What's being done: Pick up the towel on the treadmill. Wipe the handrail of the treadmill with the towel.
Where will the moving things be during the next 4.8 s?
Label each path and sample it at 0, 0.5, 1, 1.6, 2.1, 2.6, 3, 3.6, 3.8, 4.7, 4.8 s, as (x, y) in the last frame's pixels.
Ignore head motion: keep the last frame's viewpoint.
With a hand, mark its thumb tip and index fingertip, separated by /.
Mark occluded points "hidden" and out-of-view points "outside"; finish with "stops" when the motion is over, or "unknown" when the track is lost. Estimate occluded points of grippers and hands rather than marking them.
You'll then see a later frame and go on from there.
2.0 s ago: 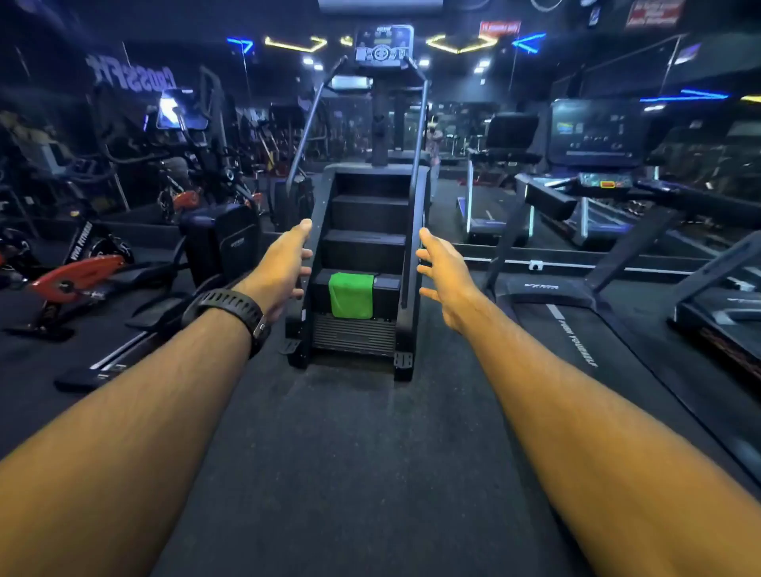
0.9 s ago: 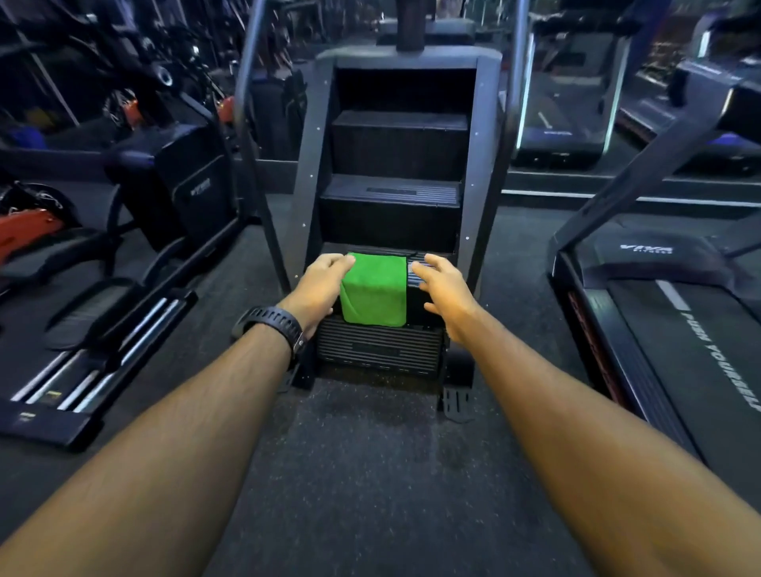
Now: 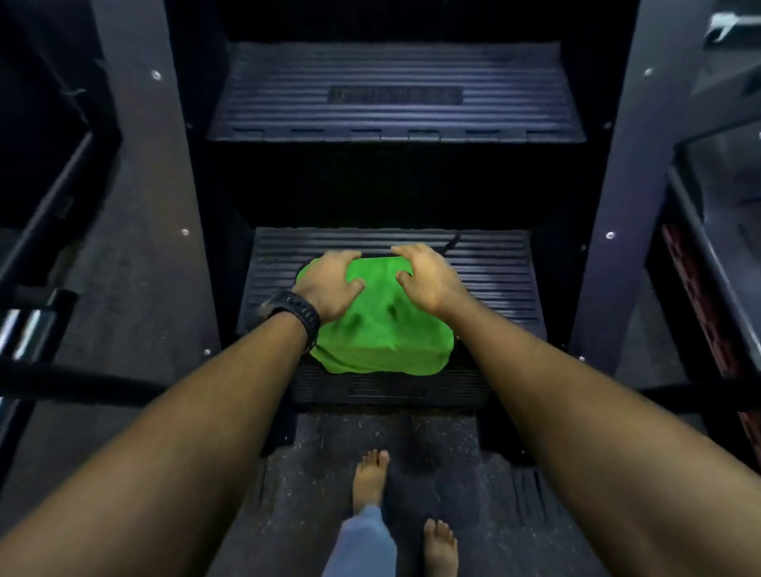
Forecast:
left hand: (363, 282)/(355, 253) (353, 265)/(350, 254) (354, 246)/(351, 254) unknown
right hand: (396, 274)/(393, 248) (386, 264)/(389, 251) (404, 246)/(423, 251) unknown

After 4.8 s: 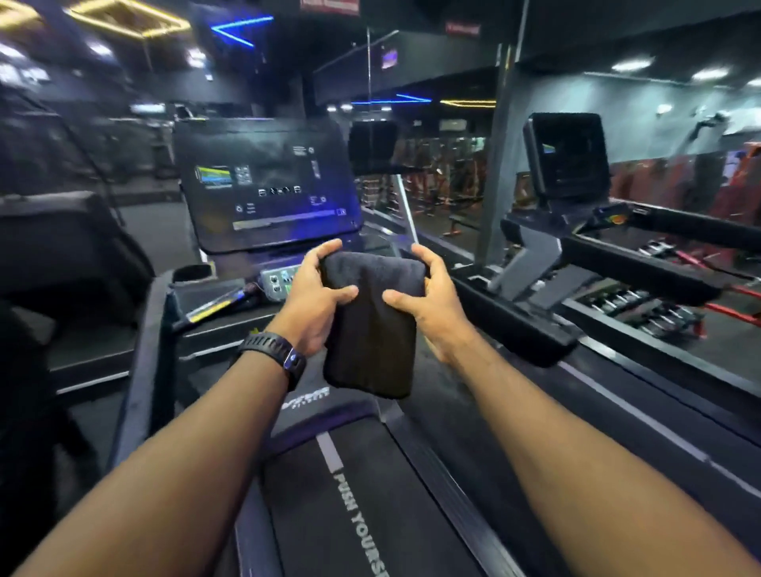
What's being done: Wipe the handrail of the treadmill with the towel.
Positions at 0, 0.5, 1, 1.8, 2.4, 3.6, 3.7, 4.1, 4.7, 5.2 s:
green and dark gray towel: (372, 324) (297, 214) (214, 209) (118, 280) (78, 459) (97, 518) (106, 493) (111, 485) (105, 510) (106, 479)
left hand: (357, 293)/(345, 248) (254, 163)/(254, 165) (201, 185)/(173, 197) (112, 292)/(84, 279) (130, 491)/(34, 531) (142, 529)/outside (141, 523)/outside (129, 521)/outside (131, 517)/outside (133, 518)/outside
right hand: (379, 299)/(404, 254) (299, 150)/(301, 161) (214, 175)/(231, 167) (140, 280)/(120, 265) (110, 430)/(70, 445) (93, 526)/(32, 572) (104, 505)/(41, 544) (92, 506)/(52, 535) (74, 524)/(25, 561) (124, 498)/(73, 521)

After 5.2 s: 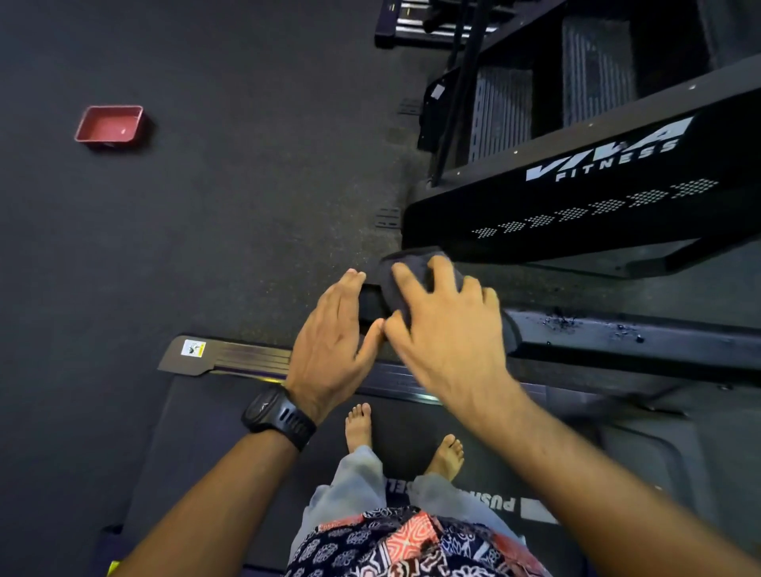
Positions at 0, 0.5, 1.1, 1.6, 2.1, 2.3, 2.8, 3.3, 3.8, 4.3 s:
green and dark gray towel: (436, 297) (416, 294) (431, 304) (482, 305) (443, 298) (462, 303) (450, 308) (470, 307) (466, 314) (472, 311)
left hand: (376, 320)/(358, 273) (370, 321)/(354, 273) (377, 322)/(359, 275) (385, 323)/(365, 274) (385, 322)/(360, 273) (389, 321)/(362, 275) (391, 323)/(370, 276) (390, 324)/(372, 278) (403, 329)/(386, 282) (416, 325)/(395, 281)
right hand: (397, 313)/(407, 274) (397, 304)/(398, 261) (392, 319)/(397, 271) (433, 293)/(448, 254) (394, 294)/(398, 262) (423, 283)/(435, 254) (406, 333)/(412, 284) (443, 308)/(458, 264) (423, 332)/(435, 285) (448, 273)/(452, 266)

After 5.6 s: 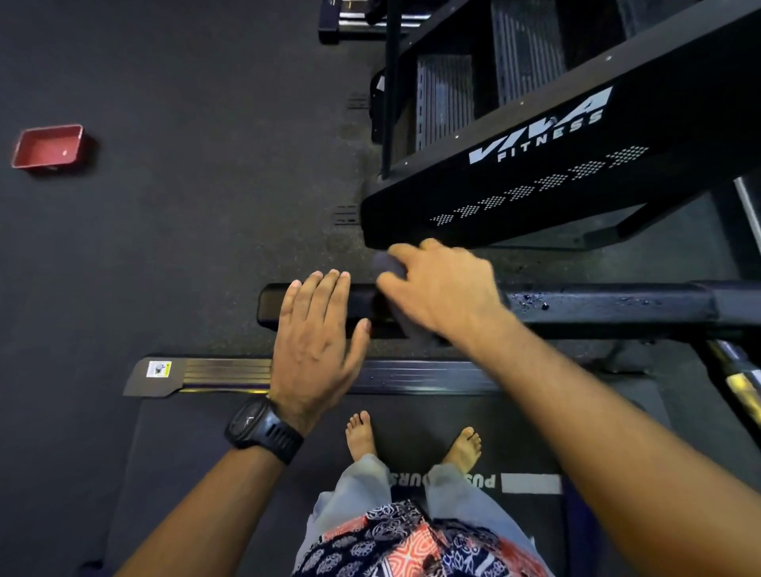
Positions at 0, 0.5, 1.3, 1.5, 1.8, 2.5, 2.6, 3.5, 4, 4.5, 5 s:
green and dark gray towel: (423, 295) (471, 301) (431, 294) (489, 301) (517, 299) (513, 301) (471, 296) (520, 309) (533, 296) (542, 308) (589, 305)
left hand: (355, 316)/(336, 274) (370, 319)/(349, 278) (375, 319)/(356, 276) (385, 320)/(366, 277) (390, 320)/(370, 277) (401, 321)/(382, 277) (401, 319)/(384, 276) (421, 325)/(405, 281) (437, 325)/(423, 280) (453, 327)/(439, 281) (471, 324)/(457, 279)
right hand: (387, 267)/(395, 251) (406, 310)/(418, 271) (398, 295)/(404, 257) (423, 310)/(436, 269) (474, 299)/(491, 260) (447, 311)/(457, 269) (425, 303)/(428, 263) (455, 322)/(467, 276) (491, 286)/(500, 248) (484, 305)/(494, 267) (541, 290)/(554, 255)

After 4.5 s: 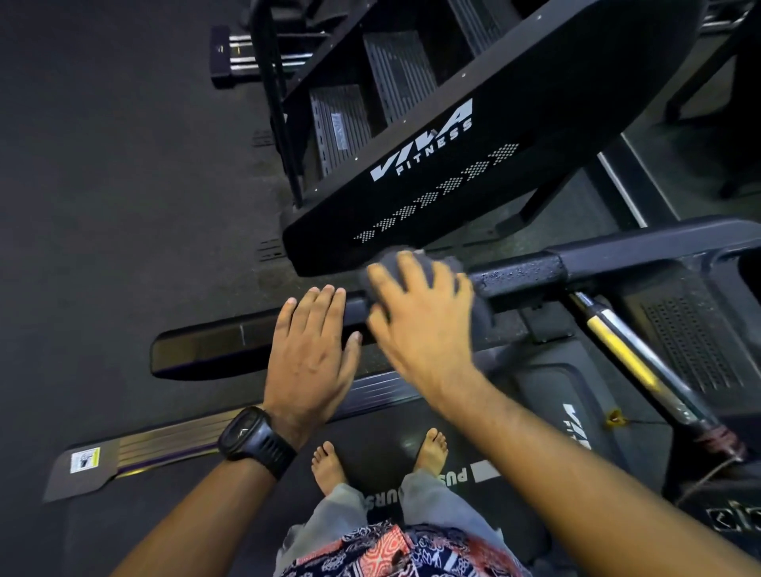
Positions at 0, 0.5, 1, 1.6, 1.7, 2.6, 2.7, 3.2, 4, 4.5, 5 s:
green and dark gray towel: (424, 296) (463, 285) (428, 293) (476, 290) (449, 285) (474, 284) (483, 270) (517, 278) (503, 271) (544, 274) (554, 258)
left hand: (350, 332)/(331, 292) (366, 325)/(348, 287) (374, 325)/(357, 286) (393, 322)/(375, 284) (396, 320)/(378, 282) (416, 315)/(398, 278) (416, 314)/(399, 277) (428, 313)/(411, 276) (448, 307)/(433, 269) (466, 305)/(451, 267) (482, 300)/(466, 262)
right hand: (373, 305)/(378, 269) (421, 280)/(427, 248) (392, 303)/(392, 268) (424, 297)/(428, 262) (415, 294)/(413, 258) (433, 293)/(433, 259) (443, 270)/(442, 237) (462, 288)/(467, 253) (482, 261)/(484, 234) (501, 276)/(508, 246) (524, 253)/(528, 226)

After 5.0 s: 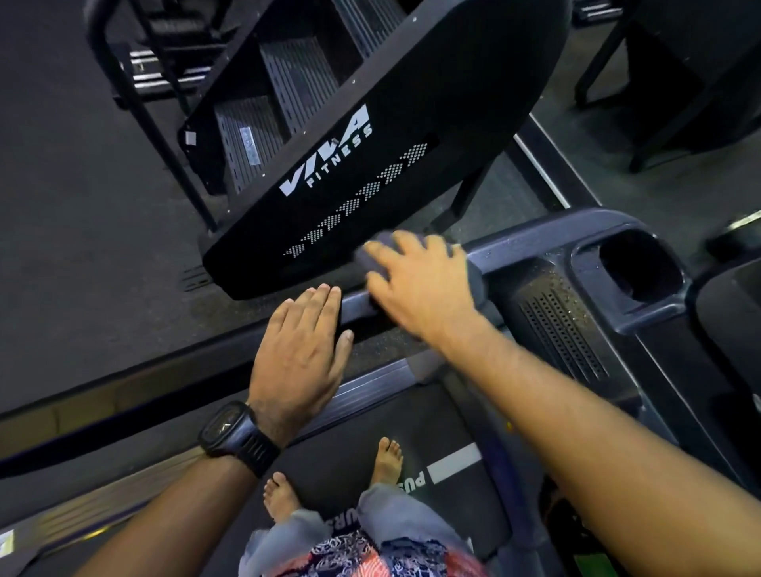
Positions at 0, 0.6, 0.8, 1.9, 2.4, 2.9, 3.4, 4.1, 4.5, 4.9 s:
green and dark gray towel: (417, 274) (412, 278) (442, 278) (477, 256) (499, 250) (532, 231) (501, 256) (501, 254) (539, 227) (535, 234)
left hand: (343, 330)/(326, 289) (357, 326)/(347, 285) (365, 325)/(358, 283) (405, 303)/(407, 262) (422, 293)/(420, 254) (437, 281)/(436, 243) (437, 285)/(434, 248) (446, 278)/(444, 243) (458, 272)/(449, 237) (473, 269)/(471, 233)
right hand: (384, 273)/(389, 243) (385, 269)/(388, 241) (389, 276)/(398, 254) (442, 244)/(449, 226) (447, 240)/(454, 233) (491, 215)/(495, 213) (464, 248)/(472, 230) (469, 254)/(475, 227) (501, 217)/(499, 216) (495, 219)/(498, 221)

